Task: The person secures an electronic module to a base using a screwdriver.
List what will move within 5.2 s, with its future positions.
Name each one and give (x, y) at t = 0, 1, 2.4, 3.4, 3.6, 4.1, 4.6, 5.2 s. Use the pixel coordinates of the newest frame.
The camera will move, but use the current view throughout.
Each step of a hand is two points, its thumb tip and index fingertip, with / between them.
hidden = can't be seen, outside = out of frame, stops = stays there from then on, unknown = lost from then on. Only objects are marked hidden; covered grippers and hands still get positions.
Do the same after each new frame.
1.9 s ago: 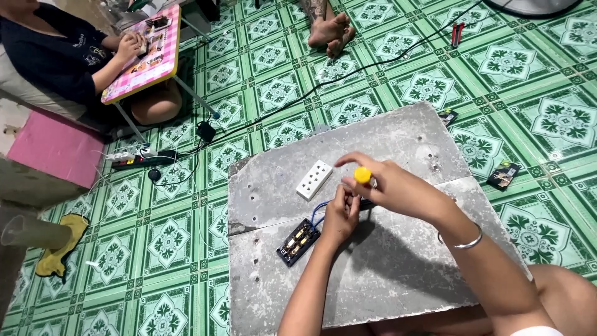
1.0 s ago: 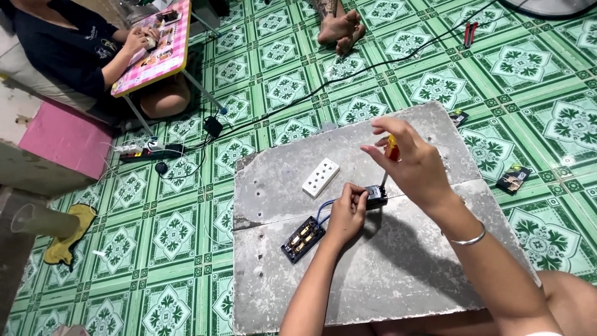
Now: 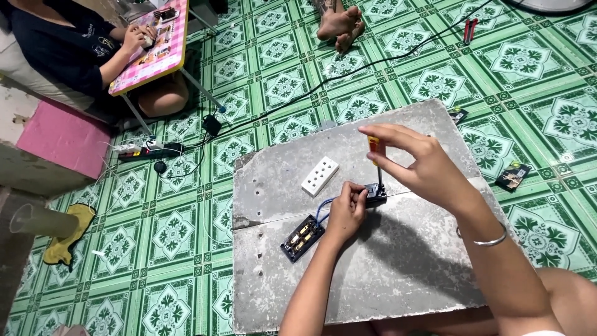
left hand: (365, 193)/(363, 191) (366, 195)/(366, 190) (365, 194)/(367, 188) (376, 195)/(375, 189) (379, 195)/(375, 191) (372, 194)/(368, 186) (369, 199)/(368, 194) (369, 199)/(368, 195)
right hand: (370, 157)/(361, 129) (380, 163)/(361, 129) (372, 161)/(370, 130) (372, 162)/(369, 136) (372, 162)/(368, 136) (376, 163)/(374, 136) stops

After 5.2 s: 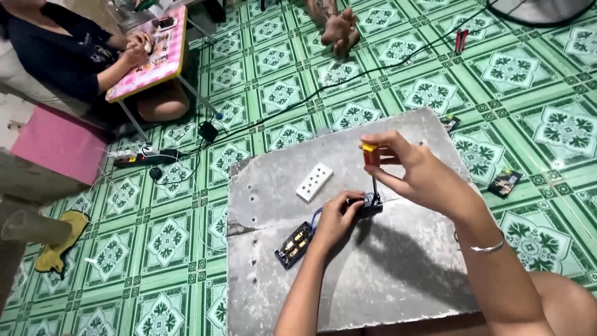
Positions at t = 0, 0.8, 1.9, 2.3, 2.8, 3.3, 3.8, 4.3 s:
screwdriver with red and yellow handle: (372, 162) (368, 162) (370, 162) (376, 159) (378, 158) (376, 160) (374, 162) (375, 175)
left hand: (364, 203)/(363, 200) (363, 201)/(364, 197) (361, 200)/(359, 183) (359, 201)/(360, 188) (361, 203)/(360, 198) (364, 201)/(365, 196) stops
right hand: (369, 171)/(368, 141) (368, 167)/(364, 140) (370, 168)/(368, 140) (377, 162)/(377, 135) (379, 163)/(381, 136) (374, 168)/(376, 140) (372, 168)/(373, 141) (381, 187)/(376, 164)

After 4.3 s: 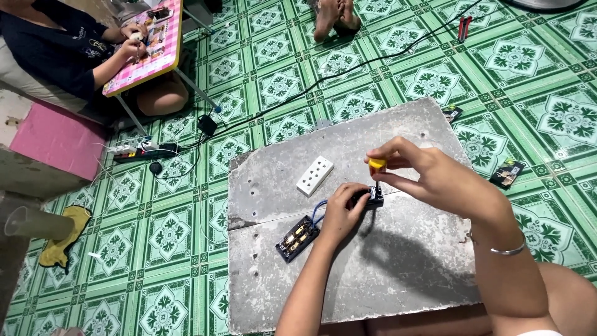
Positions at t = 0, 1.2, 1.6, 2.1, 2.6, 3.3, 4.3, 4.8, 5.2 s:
screwdriver with red and yellow handle: (377, 169) (376, 165) (377, 165) (375, 166) (373, 166) (377, 160) (373, 160) (377, 157) (376, 152)
right hand: (383, 181)/(378, 157) (382, 175)/(375, 147) (382, 172)/(377, 144) (379, 176)/(375, 148) (377, 177)/(371, 149) (376, 166)/(374, 136) (372, 167)/(375, 143) (376, 163)/(376, 139) (371, 157)/(373, 135)

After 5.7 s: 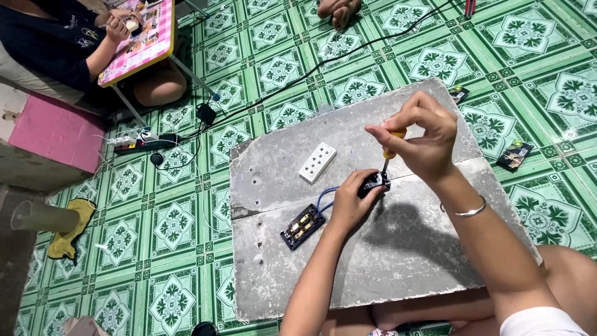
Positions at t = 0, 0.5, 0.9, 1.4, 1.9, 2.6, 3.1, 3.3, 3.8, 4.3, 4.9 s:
screwdriver with red and yellow handle: (391, 148) (385, 136) (387, 143) (378, 140) (384, 136) (328, 157) (360, 140) (381, 131) (385, 136) (387, 140) (375, 144)
right hand: (369, 128)/(382, 127) (378, 106)/(374, 116) (374, 149)/(375, 102) (364, 137)/(365, 112) (370, 133)/(366, 116) (341, 173)/(334, 139) (356, 146)/(369, 145) (376, 140)/(379, 97) (379, 141)/(377, 108) (376, 136)/(375, 114) (358, 143)/(364, 127)

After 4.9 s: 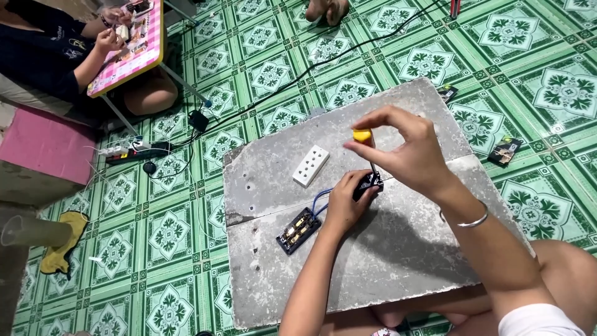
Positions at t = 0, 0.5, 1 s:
right hand: (349, 143)/(355, 127) (352, 140)/(350, 114) (366, 138)/(353, 110)

